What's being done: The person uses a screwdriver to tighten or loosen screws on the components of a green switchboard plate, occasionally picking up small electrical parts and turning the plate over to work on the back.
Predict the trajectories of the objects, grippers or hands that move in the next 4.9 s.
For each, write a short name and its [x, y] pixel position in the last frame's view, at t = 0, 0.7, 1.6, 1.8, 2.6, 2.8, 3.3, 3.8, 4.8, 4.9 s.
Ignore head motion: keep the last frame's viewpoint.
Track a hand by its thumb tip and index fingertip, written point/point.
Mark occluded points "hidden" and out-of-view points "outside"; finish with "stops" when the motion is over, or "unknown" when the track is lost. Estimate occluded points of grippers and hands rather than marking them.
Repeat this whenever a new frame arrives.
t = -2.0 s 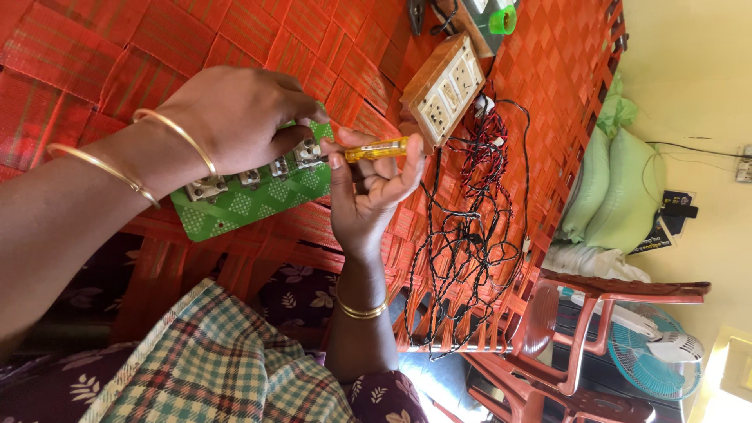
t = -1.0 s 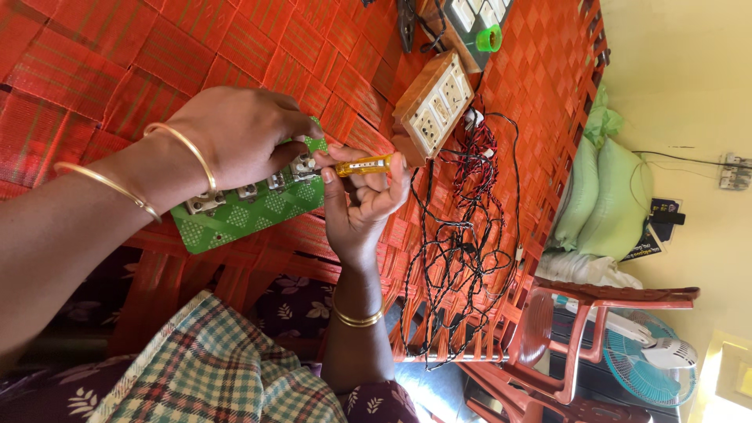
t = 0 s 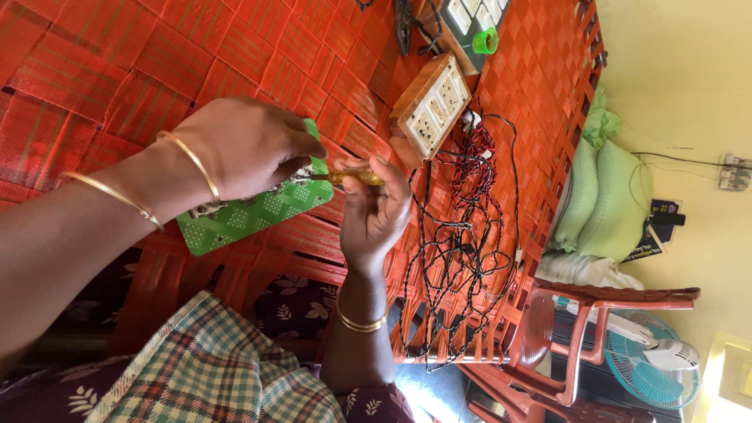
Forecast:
left hand: [302, 172]/[319, 155] [321, 187]/[339, 160] [316, 183]/[324, 172] [320, 196]/[332, 170] [325, 192]/[337, 167] [324, 186]/[345, 166] [322, 189]/[339, 170] [322, 191]/[335, 166] [321, 198]/[340, 174] [326, 198]/[336, 172]
right hand: [349, 179]/[378, 159] [357, 176]/[377, 148] [354, 179]/[374, 154] [345, 176]/[368, 155] [355, 177]/[364, 153] [364, 174]/[372, 151] [366, 179]/[368, 154] [347, 182]/[358, 166] [333, 185]/[365, 174] [330, 184]/[362, 179]

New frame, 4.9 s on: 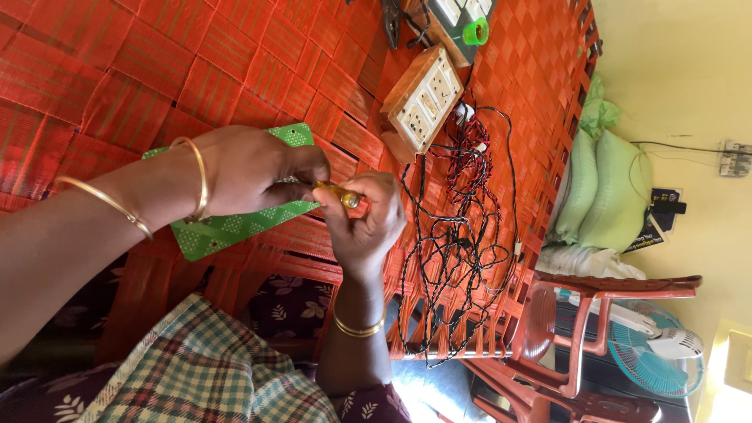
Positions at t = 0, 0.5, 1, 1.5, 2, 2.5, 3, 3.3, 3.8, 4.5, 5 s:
yellow-handled screwdriver: [331, 193] [329, 189] [330, 184] [327, 187] [331, 184] [326, 187] [323, 186] [323, 190] [326, 182] [340, 183] [380, 181]
left hand: [315, 203]/[325, 175] [311, 199]/[321, 177] [306, 192]/[325, 176] [311, 196]/[323, 177] [299, 187]/[325, 175] [303, 193]/[328, 176] [307, 201]/[325, 171] [309, 201]/[320, 171] [284, 179]/[317, 168] [286, 193]/[326, 174] [282, 224]/[322, 136]
right hand: [318, 189]/[351, 183] [326, 197]/[338, 177] [355, 190]/[355, 177] [332, 201]/[346, 169] [334, 185]/[350, 171] [327, 188]/[349, 160] [320, 189]/[343, 174] [312, 189]/[344, 179] [349, 181]/[357, 148] [349, 177]/[365, 156] [403, 185]/[419, 173]

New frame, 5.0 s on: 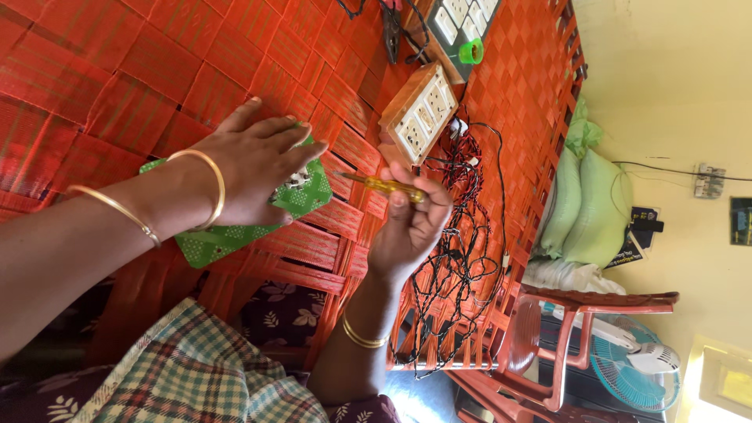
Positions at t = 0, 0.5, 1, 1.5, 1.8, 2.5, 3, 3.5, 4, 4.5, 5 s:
yellow-handled screwdriver: [380, 184] [358, 183] [357, 180] [354, 181] [352, 182] [352, 182] [349, 182] [348, 178] [343, 178] [349, 185] [351, 179]
green switchboard plate: [240, 200] [241, 197] [242, 197] [242, 197] [242, 197] [242, 198] [241, 198] [240, 197] [242, 197] [239, 193] [247, 187]
right hand: [402, 189]/[417, 178] [371, 185]/[391, 173] [377, 187]/[386, 165] [374, 187]/[384, 168] [373, 187]/[382, 167] [372, 187]/[384, 169] [370, 186]/[380, 165] [359, 172]/[373, 160] [371, 178]/[379, 148] [370, 166]/[372, 176] [354, 183]/[360, 154]

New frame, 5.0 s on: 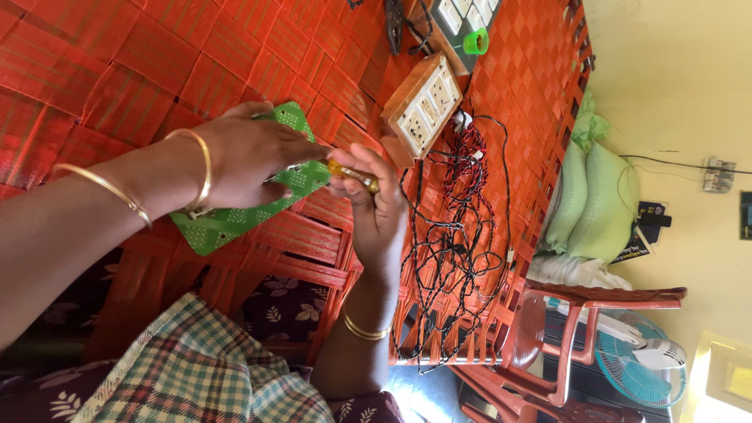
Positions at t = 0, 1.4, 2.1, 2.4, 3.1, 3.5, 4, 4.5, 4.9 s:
yellow-handled screwdriver: [349, 174] [358, 180] [349, 178] [345, 176] [344, 175] [332, 183] [335, 175] [337, 181] [321, 200]
green switchboard plate: [243, 182] [232, 195] [230, 196] [231, 196] [228, 199] [234, 208] [234, 205] [233, 198] [224, 202]
left hand: [285, 199]/[332, 150] [271, 231]/[319, 124] [270, 232]/[319, 126] [270, 232]/[317, 128] [267, 234]/[329, 130] [273, 235]/[321, 117] [277, 238]/[320, 123] [276, 233]/[329, 127] [263, 237]/[325, 141]
right hand: [352, 179]/[358, 149] [365, 180]/[391, 159] [356, 179]/[381, 160] [348, 176]/[383, 144] [359, 172]/[375, 150] [340, 171]/[359, 148] [326, 167]/[344, 145] [325, 167]/[342, 166] [320, 209]/[322, 193]

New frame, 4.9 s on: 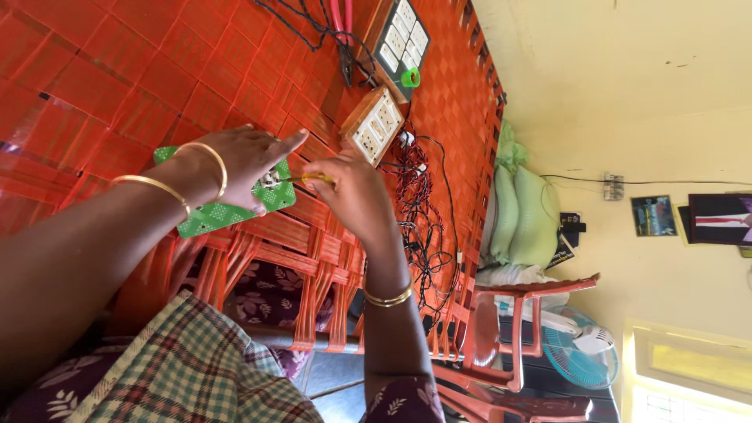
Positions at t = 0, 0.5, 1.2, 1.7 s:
yellow-handled screwdriver: [308, 176] [293, 180] hidden hidden
right hand: [308, 184]/[308, 171] [314, 186]/[305, 183] [307, 181]/[308, 185] [300, 177]/[303, 191]

